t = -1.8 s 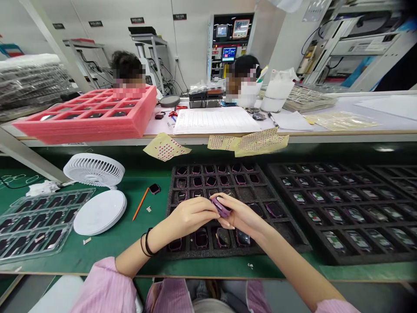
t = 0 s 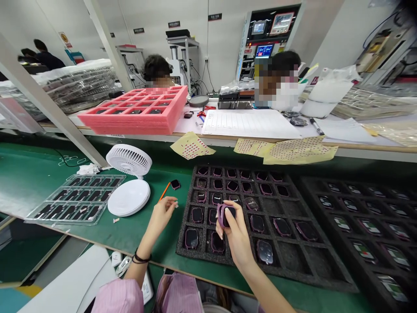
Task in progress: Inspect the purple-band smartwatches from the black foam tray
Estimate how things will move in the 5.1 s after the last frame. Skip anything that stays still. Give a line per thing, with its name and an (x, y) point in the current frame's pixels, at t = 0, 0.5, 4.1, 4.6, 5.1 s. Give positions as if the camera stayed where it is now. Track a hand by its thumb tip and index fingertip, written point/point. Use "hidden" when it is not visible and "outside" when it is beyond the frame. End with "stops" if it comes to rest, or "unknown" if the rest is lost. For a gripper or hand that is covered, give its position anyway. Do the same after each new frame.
purple smartwatch: (227, 215) (226, 214) (243, 232) stops
left hand: (177, 202)/(178, 201) (214, 212)/(217, 204) unknown
right hand: (226, 208)/(223, 204) (226, 211)/(226, 204) (243, 229)/(241, 221) (244, 229)/(242, 221) (246, 226)/(242, 219)

